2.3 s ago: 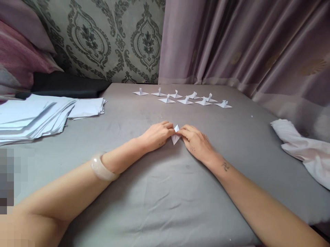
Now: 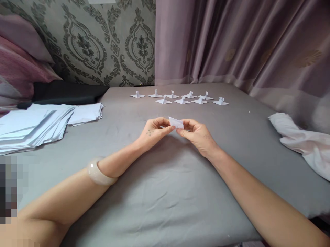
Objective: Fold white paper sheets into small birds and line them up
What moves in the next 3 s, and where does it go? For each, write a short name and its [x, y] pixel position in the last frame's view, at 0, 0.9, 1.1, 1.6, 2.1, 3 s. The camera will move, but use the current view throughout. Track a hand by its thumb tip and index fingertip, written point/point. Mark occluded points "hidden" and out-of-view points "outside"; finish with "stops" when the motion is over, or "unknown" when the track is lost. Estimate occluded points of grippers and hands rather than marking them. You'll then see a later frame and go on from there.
folded white paper: [176, 123] [174, 137] stops
left hand: [176, 127]/[174, 128] [167, 139]/[172, 139] [167, 137]/[172, 138] [170, 136]/[171, 139] [170, 133]/[168, 138] [169, 134]/[170, 132]
right hand: [177, 129]/[177, 125] [183, 139]/[175, 139] [183, 139]/[176, 139] [180, 137]/[177, 139] [178, 132]/[179, 137] [177, 133]/[179, 135]

